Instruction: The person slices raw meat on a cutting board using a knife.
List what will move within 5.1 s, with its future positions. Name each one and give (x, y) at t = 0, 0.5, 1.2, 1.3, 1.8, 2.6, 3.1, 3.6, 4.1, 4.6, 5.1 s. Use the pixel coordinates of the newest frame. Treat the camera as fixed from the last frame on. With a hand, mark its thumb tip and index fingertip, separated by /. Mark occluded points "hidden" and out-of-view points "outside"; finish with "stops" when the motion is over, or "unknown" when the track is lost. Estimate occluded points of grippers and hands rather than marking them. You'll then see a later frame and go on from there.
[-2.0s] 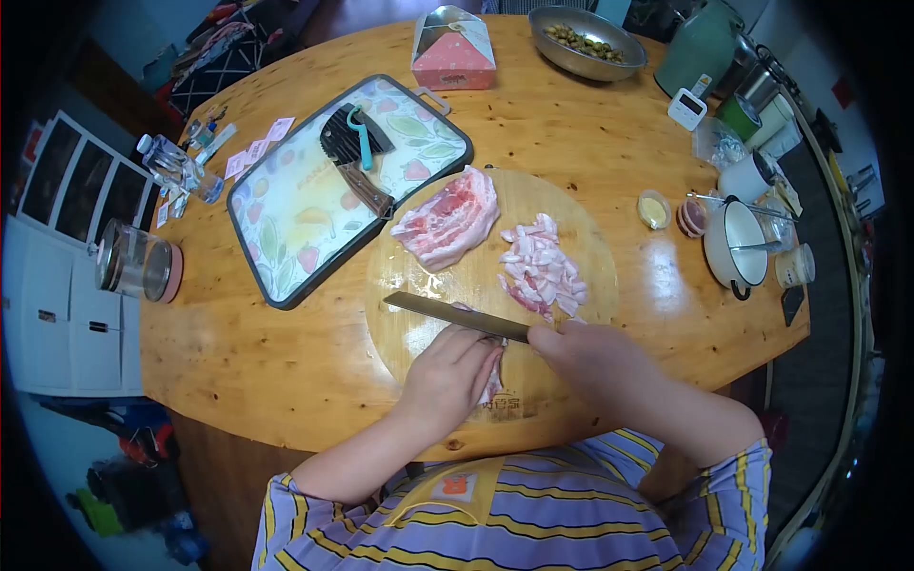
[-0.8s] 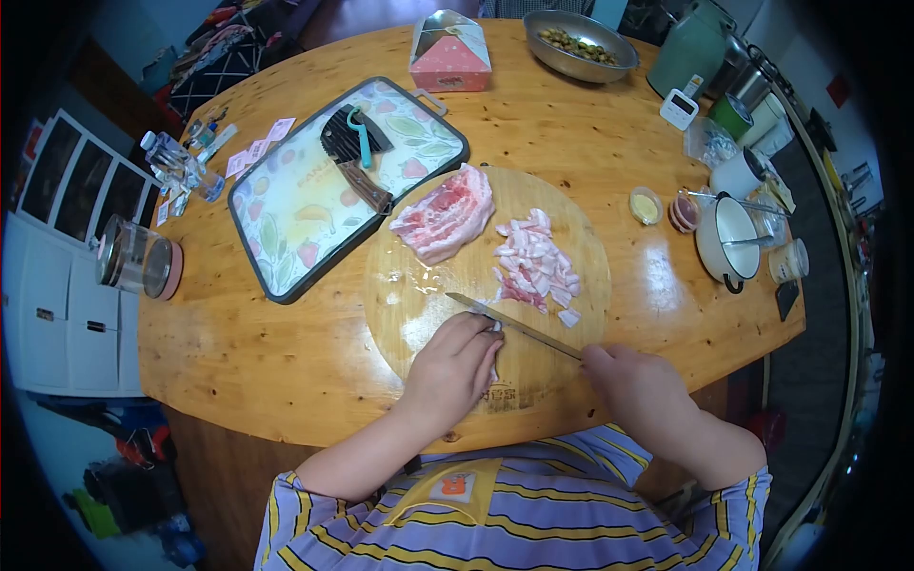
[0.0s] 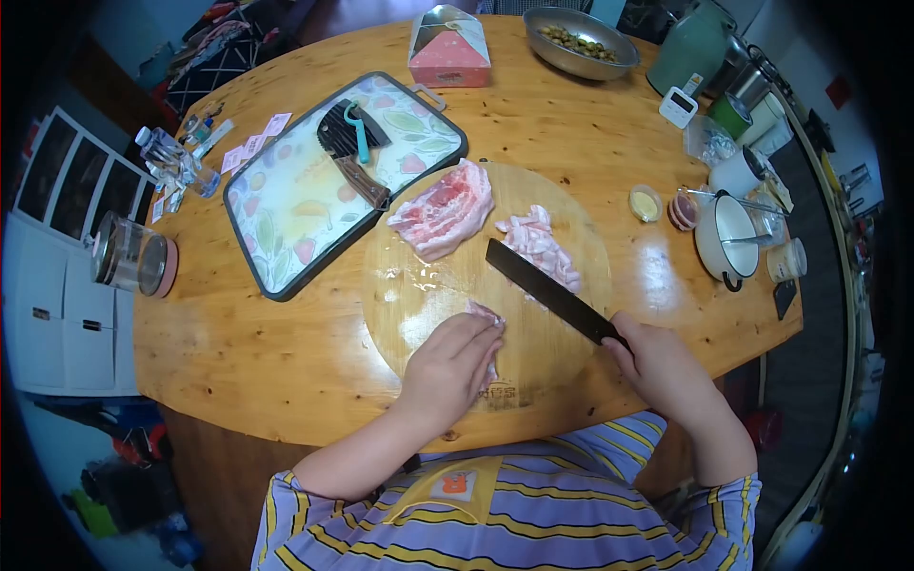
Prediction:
black cleaver knife: (553, 294) (539, 339) (476, 319) (502, 324) (578, 257) (538, 346) (456, 316) (523, 331) (561, 237) (490, 331) (508, 337)
small strip of raw pork belly: (487, 340) (487, 343) (489, 351) (489, 352) (488, 345) (487, 354) (489, 353) (487, 354) (487, 347) (486, 360) (487, 355)
left hand: (494, 348)/(500, 331) (491, 349)/(497, 334) (488, 351)/(493, 340) (488, 352)/(493, 340) (492, 354)/(498, 339) (488, 353)/(494, 339) (491, 353)/(497, 342) (487, 357)/(490, 347) (492, 361)/(497, 347) (485, 358)/(491, 345) (489, 357)/(492, 342)
right hand: (608, 347)/(621, 341) (627, 389)/(624, 377) (564, 356)/(560, 350) (584, 364)/(582, 357) (621, 319)/(629, 316) (628, 390)/(626, 380) (546, 347)/(545, 336) (594, 363)/(597, 354) (599, 292)/(603, 298) (582, 375)/(574, 354) (605, 380)/(594, 363)

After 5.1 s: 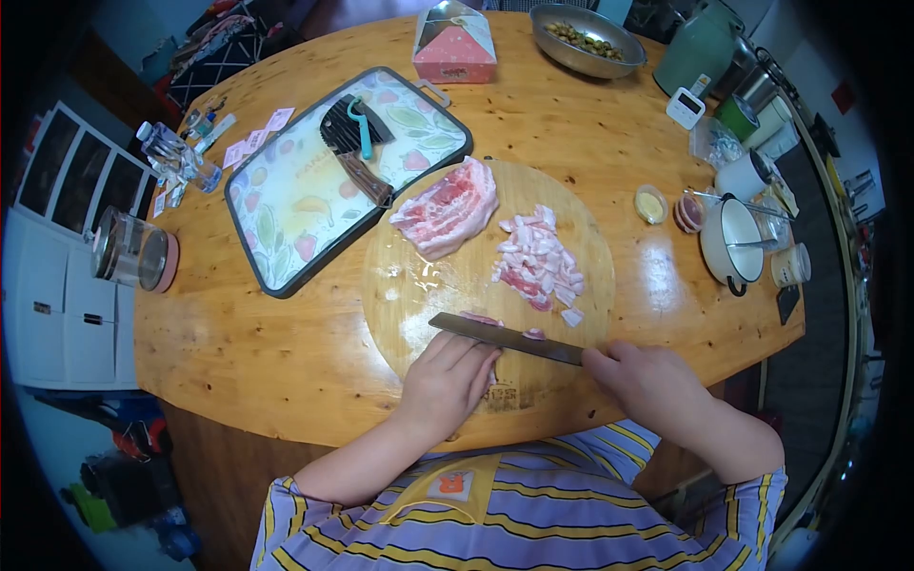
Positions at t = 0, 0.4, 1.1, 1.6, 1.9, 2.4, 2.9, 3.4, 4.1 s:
black cleaver knife: (510, 338) (426, 318) (546, 284) (513, 330) (467, 324) (554, 298) (550, 292) (533, 337) (469, 301)
small strip of raw pork belly: (488, 357) (487, 354) (479, 351) (476, 363) (478, 368) (473, 356) (494, 334) stops
left hand: (490, 358)/(493, 344) (488, 356)/(492, 346) (491, 369)/(490, 357) (499, 395)/(482, 352) (495, 383)/(485, 354) (480, 389)/(477, 354) (500, 364)/(499, 335) (507, 343)/(508, 333) (503, 339)/(507, 331)
right hand: (607, 384)/(596, 367) (520, 343)/(512, 332) (599, 323)/(600, 317) (586, 367)/(595, 361) (559, 369)/(556, 358) (605, 346)/(619, 342) (602, 355)/(610, 338) (602, 406)/(600, 381) (558, 344)/(554, 335)

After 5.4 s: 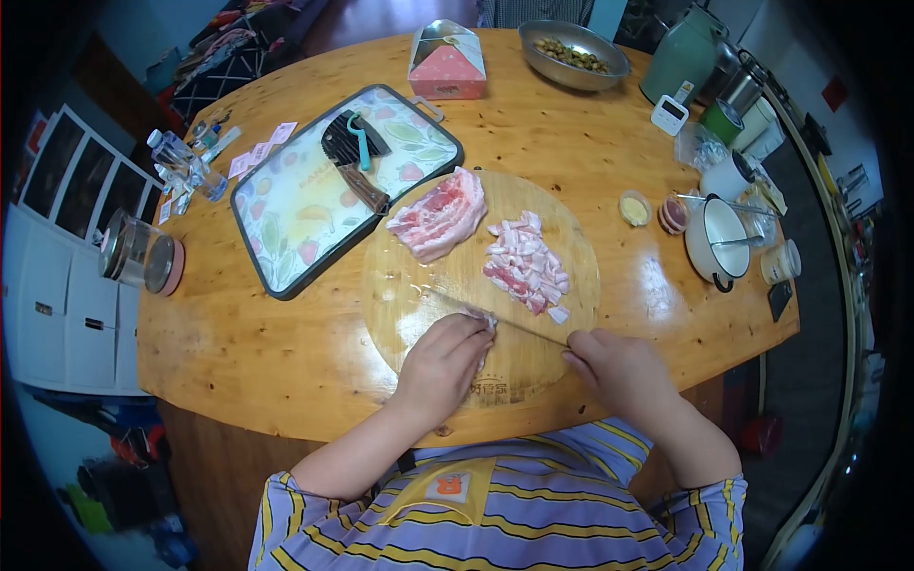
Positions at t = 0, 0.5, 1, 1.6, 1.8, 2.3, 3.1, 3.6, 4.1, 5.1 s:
black cleaver knife: (503, 320) (518, 333) (450, 314) (558, 302) (552, 286) (460, 314) (513, 311) (523, 349) (499, 336) (543, 291)
right hand: (570, 361)/(582, 354) (606, 381)/(604, 371) (532, 347)/(530, 340) (606, 347)/(608, 345) (597, 347)/(602, 341) (529, 357)/(539, 350) (581, 371)/(579, 343) (611, 402)/(598, 376) (591, 386)/(587, 369) (597, 330)/(598, 326)

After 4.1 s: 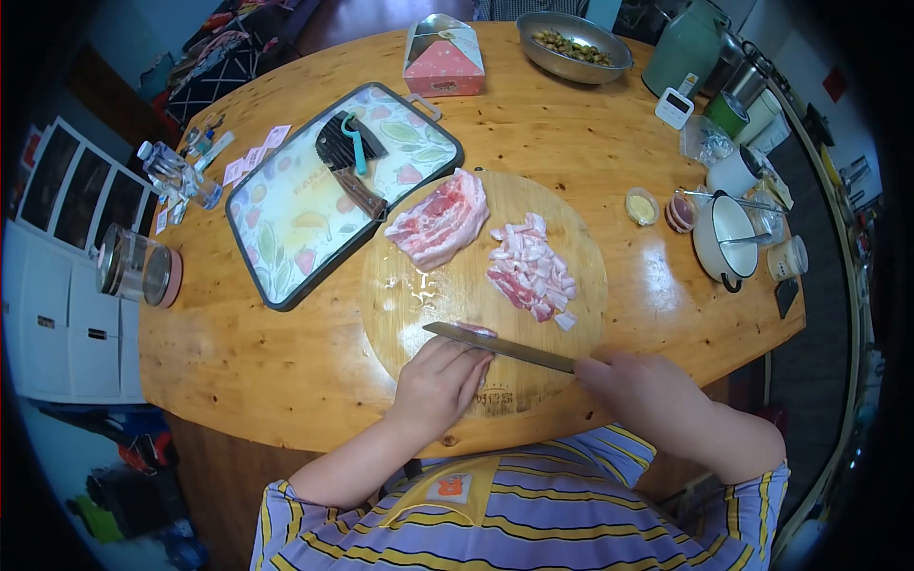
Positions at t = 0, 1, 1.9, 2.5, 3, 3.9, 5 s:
black cleaver knife: (504, 347) (549, 298) (545, 306) (519, 339) (540, 351) (455, 331) (502, 338)
right hand: (600, 396)/(595, 379) (605, 338)/(606, 332) (599, 362)/(608, 353) (591, 384)/(601, 374) (621, 399)/(631, 388) (537, 362)/(540, 353) (569, 375)/(588, 368)

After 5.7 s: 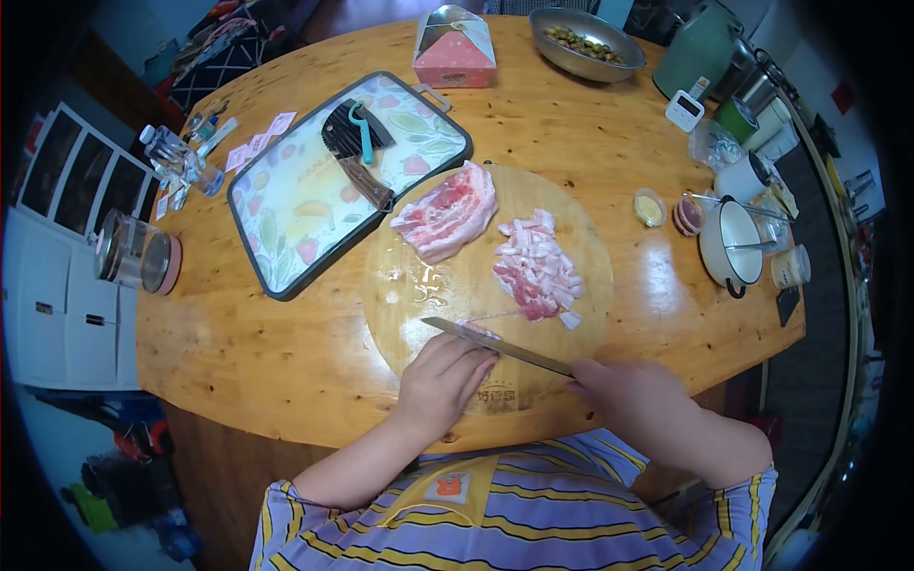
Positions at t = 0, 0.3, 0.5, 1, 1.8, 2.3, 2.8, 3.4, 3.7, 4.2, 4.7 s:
black cleaver knife: (503, 347) (431, 323) (480, 339) (583, 276) (476, 339) (550, 307) (558, 295) (533, 346) (543, 364) (510, 338) (488, 332)
small strip of raw pork belly: (477, 343) (472, 342) (478, 349) (482, 346) (480, 351) (481, 346) (476, 356) (499, 343) (495, 350) (497, 349) (494, 357)
left hand: (488, 363)/(488, 352) (487, 364)/(487, 353) (486, 365)/(487, 356) (487, 367)/(488, 356) (487, 367)/(486, 356) (488, 369)/(487, 359) (488, 375)/(472, 347) (508, 362)/(506, 346) (499, 359)/(499, 344) stops
right hand: (575, 396)/(592, 388) (503, 360)/(512, 349) (554, 377)/(562, 369) (619, 344)/(626, 340) (557, 394)/(560, 376) (608, 368)/(612, 351) (612, 375)/(618, 350) (598, 412)/(602, 388) (614, 424)/(616, 403) (597, 399)/(598, 381) (568, 377)/(572, 366)

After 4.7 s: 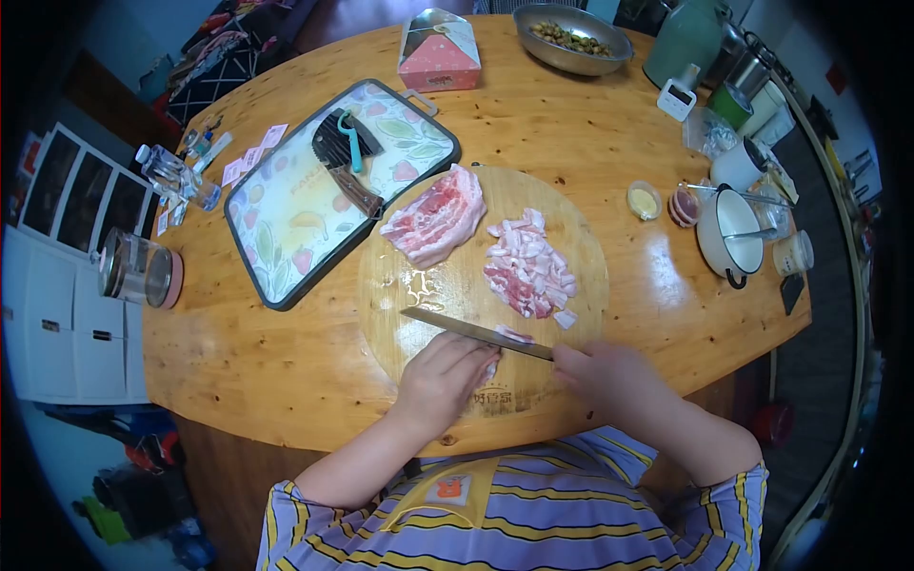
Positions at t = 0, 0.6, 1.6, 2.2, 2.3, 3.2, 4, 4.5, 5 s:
black cleaver knife: (481, 334) (511, 249) (481, 337) (502, 323) (512, 301) (441, 326) (532, 281) (523, 323) (530, 356)
small strip of raw pork belly: (487, 360) (489, 351) (489, 362) (481, 355) (482, 357) (487, 365) (478, 349) (485, 333) (480, 339)
left hand: (489, 363)/(493, 350) (492, 373)/(498, 358) (491, 371)/(493, 356) (488, 371)/(489, 356) (489, 372)/(490, 357) (489, 372)/(490, 361) (483, 375)/(475, 351) (491, 364)/(485, 347) (484, 362)/(486, 349)
right hand: (564, 377)/(568, 366) (574, 320)/(574, 303) (567, 380)/(572, 366) (575, 352)/(580, 339) (581, 335)/(583, 326) (522, 372)/(529, 361) (588, 351)/(597, 331) (582, 381)/(591, 361) (604, 412)/(616, 395)

